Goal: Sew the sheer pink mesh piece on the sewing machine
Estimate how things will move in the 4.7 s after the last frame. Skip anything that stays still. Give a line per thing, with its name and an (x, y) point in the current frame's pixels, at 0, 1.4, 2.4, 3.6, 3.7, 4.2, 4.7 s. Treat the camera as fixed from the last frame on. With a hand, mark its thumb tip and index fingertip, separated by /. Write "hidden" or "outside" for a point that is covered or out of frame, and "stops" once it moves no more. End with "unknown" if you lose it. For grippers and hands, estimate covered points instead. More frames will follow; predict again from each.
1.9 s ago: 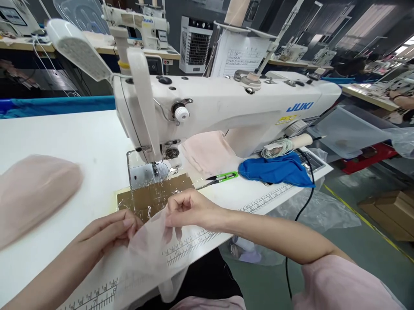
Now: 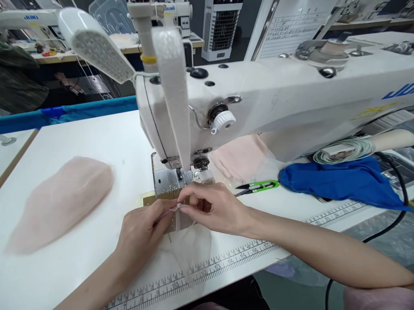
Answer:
sheer pink mesh piece: (186, 241) (190, 248) (196, 218) (196, 217) (195, 216) (191, 209) (187, 212)
left hand: (169, 206)/(174, 208) (177, 213)/(177, 220) (181, 206)/(190, 196) (180, 201)/(187, 187) (179, 201)/(187, 187) (178, 198)/(186, 182) (180, 244)/(176, 240)
right hand: (184, 206)/(180, 203) (186, 210)/(189, 216) (197, 185)/(198, 188) (198, 188)/(191, 184) (198, 188)/(191, 184) (198, 187)/(190, 182) (211, 212)/(213, 222)

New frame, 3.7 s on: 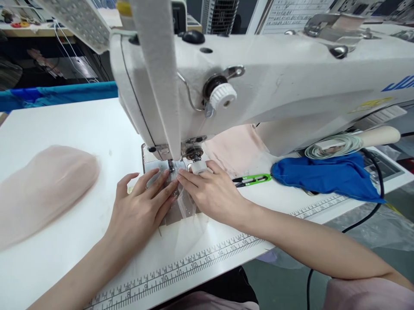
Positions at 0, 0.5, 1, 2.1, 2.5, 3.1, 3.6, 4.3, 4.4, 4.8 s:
sheer pink mesh piece: (186, 210) (182, 203) (177, 206) (177, 195) (177, 198) (177, 193) (175, 181) (171, 178) (172, 176) (174, 183)
left hand: (170, 194)/(178, 180) (169, 192)/(177, 175) (169, 239)/(165, 234) (174, 206)/(178, 210) (168, 214)/(181, 203) (166, 206)/(182, 192) (165, 192)/(177, 177) (163, 189)/(163, 190) (168, 186)/(169, 186) (170, 192)/(176, 190)
right hand: (190, 181)/(183, 177) (190, 179)/(181, 175) (202, 205)/(205, 215) (195, 192)/(192, 200) (189, 198)/(192, 207) (191, 189)/(188, 196) (185, 176)/(184, 180) (181, 178)/(177, 179) (182, 175)/(177, 176) (185, 182)/(185, 189)

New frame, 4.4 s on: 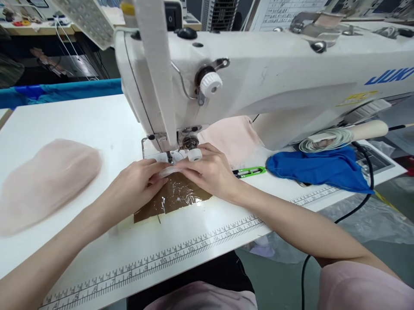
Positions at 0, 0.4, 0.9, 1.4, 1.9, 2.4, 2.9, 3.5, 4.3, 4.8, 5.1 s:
sheer pink mesh piece: (171, 167) (173, 173) (174, 174) (172, 168) (172, 167) (171, 165) (170, 163) (175, 186) (180, 191) stops
left hand: (167, 175)/(168, 177) (168, 182)/(175, 181) (165, 188)/(176, 180) (162, 178)/(175, 169) (159, 180)/(172, 171) (159, 175)/(172, 168) (160, 173)/(171, 166) (166, 186)/(163, 181) (170, 186)/(174, 171) (172, 188)/(175, 170) (173, 188)/(176, 170)
right hand: (179, 166)/(175, 167) (183, 173)/(183, 179) (185, 176)/(183, 184) (185, 169)/(179, 174) (184, 170)/(177, 174) (186, 166)/(178, 172) (184, 164)/(179, 169) (185, 169)/(177, 174) (181, 171)/(179, 168) stops

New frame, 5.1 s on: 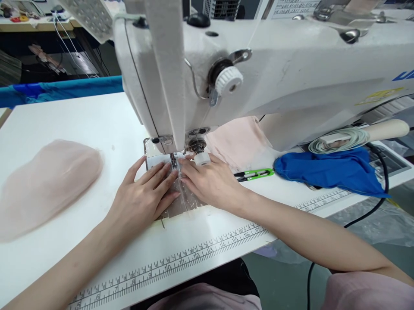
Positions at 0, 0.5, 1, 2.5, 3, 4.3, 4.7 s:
sheer pink mesh piece: (184, 194) (184, 193) (180, 186) (182, 189) (178, 183) (176, 176) (175, 171)
left hand: (176, 192)/(180, 172) (176, 191)/(178, 171) (170, 197)/(176, 193) (172, 187)/(180, 178) (168, 193)/(181, 179) (169, 194)/(179, 182) (165, 185)/(180, 172)
right hand: (184, 174)/(182, 170) (184, 175)/(183, 171) (178, 215)/(182, 183) (190, 188)/(189, 192) (190, 189)/(190, 196) (188, 184)/(181, 184) (186, 177)/(179, 177)

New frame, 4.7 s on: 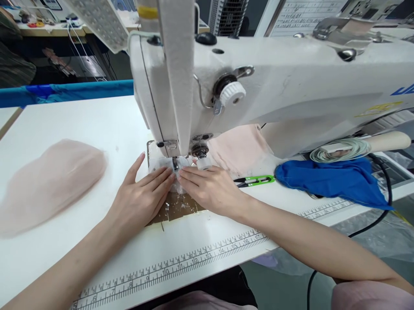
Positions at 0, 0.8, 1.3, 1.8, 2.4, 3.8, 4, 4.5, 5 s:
sheer pink mesh piece: (177, 174) (177, 176) (176, 169) (175, 168) (172, 165) (171, 179) (163, 198) (163, 208) (156, 224)
left hand: (167, 188)/(182, 175) (170, 199)/(176, 187) (170, 192)/(175, 177) (171, 189)/(173, 169) (170, 185)/(173, 167) (159, 191)/(162, 185) (152, 186)/(156, 170) (156, 194)/(148, 198) (163, 202)/(171, 179)
right hand: (188, 180)/(180, 180) (191, 185)/(183, 187) (190, 178)/(181, 178) (192, 176)/(180, 172) (191, 176)/(179, 171) (201, 169)/(187, 169) (195, 173)/(182, 171) (174, 208)/(176, 182) (175, 196)/(177, 197)

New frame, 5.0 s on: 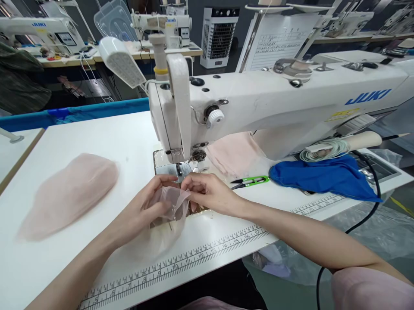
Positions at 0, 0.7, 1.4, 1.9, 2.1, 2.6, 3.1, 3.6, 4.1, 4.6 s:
sheer pink mesh piece: (167, 219) (169, 222) (170, 225) (172, 220) (172, 220) (172, 222) (172, 222) (171, 223) (171, 237) (173, 207)
left hand: (172, 200)/(177, 182) (169, 187)/(173, 188) (178, 195)/(183, 193) (174, 192)/(178, 192) (174, 193)/(175, 195) (175, 197)/(178, 199) (176, 197)/(177, 199) (175, 196)/(179, 192) (184, 209)/(183, 216) (176, 199)/(183, 189)
right hand: (182, 195)/(183, 196) (184, 197)/(181, 189) (184, 196)/(186, 191) (185, 194)/(181, 193) (185, 194)/(180, 191) (185, 198)/(180, 195) (184, 198)/(181, 195) (188, 198)/(182, 203) (188, 204)/(189, 208) (188, 185)/(185, 188)

